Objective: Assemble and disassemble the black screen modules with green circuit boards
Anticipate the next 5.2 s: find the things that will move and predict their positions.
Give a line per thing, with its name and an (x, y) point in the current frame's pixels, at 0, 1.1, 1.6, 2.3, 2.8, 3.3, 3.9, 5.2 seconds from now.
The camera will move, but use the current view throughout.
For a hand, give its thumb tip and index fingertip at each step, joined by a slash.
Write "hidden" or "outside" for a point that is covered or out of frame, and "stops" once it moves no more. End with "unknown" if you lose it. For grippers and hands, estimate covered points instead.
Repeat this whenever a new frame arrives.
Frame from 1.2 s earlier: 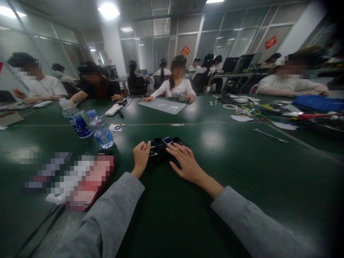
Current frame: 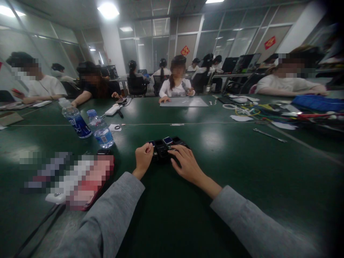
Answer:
black plastic case shell: (180, 144) (180, 144) (178, 143) (180, 145) (182, 144) (181, 144) (182, 146) outside
left hand: (152, 145)/(148, 155) (163, 155)/(161, 160) (163, 154)/(161, 160) (160, 153)/(158, 159) (159, 152)/(157, 159) (160, 152)/(157, 160) (159, 153)/(157, 160) (137, 146)/(135, 150)
right hand: (173, 160)/(169, 152) (177, 153)/(174, 148) (174, 155)/(173, 149) (180, 150)/(180, 141) (183, 148)/(183, 141) (188, 145)/(186, 141) (189, 144)/(188, 141) unknown

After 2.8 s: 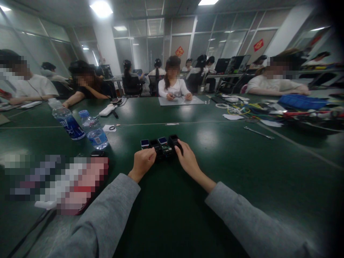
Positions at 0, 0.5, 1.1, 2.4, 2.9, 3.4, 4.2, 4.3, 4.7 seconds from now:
green circuit board with small screen: (164, 145) (164, 145) (164, 145) (164, 145) (167, 148) (172, 147) (175, 147) stops
black plastic case shell: (175, 143) (175, 143) (176, 145) outside hidden hidden hidden hidden hidden
left hand: (153, 152)/(151, 159) (155, 152)/(152, 160) (154, 152)/(152, 160) (132, 146)/(129, 151) stops
right hand: (177, 147)/(177, 140) (182, 144)/(181, 140) (184, 143)/(182, 141) unknown

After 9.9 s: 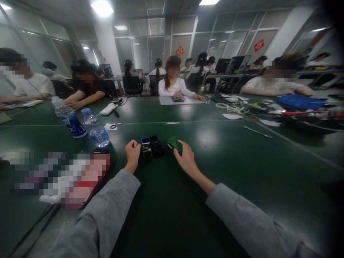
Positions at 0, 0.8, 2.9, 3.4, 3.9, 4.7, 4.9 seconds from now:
green circuit board with small screen: (174, 145) (174, 149) hidden (237, 151) (176, 139) stops
black plastic case shell: hidden outside hidden (234, 156) (175, 142) stops

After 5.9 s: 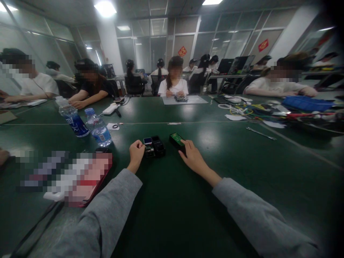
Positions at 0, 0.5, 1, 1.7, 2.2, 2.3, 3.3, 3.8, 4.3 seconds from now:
left hand: (142, 146)/(140, 149) (142, 146)/(140, 149) (143, 146)/(140, 149) (143, 146)/(140, 149) (143, 146)/(140, 149) (143, 146)/(140, 149) (142, 146)/(139, 149) (140, 141)/(137, 148) (139, 148)/(142, 140)

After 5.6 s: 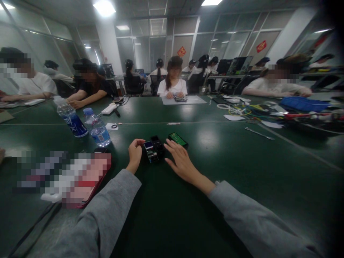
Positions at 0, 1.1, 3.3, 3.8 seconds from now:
black plastic case shell: (159, 147) (163, 150) outside outside
green circuit board with small screen: (150, 150) (151, 152) (150, 151) (157, 157)
right hand: (168, 159)/(165, 145) (170, 154)/(171, 145) (284, 172)/(287, 150) (158, 164)/(153, 153)

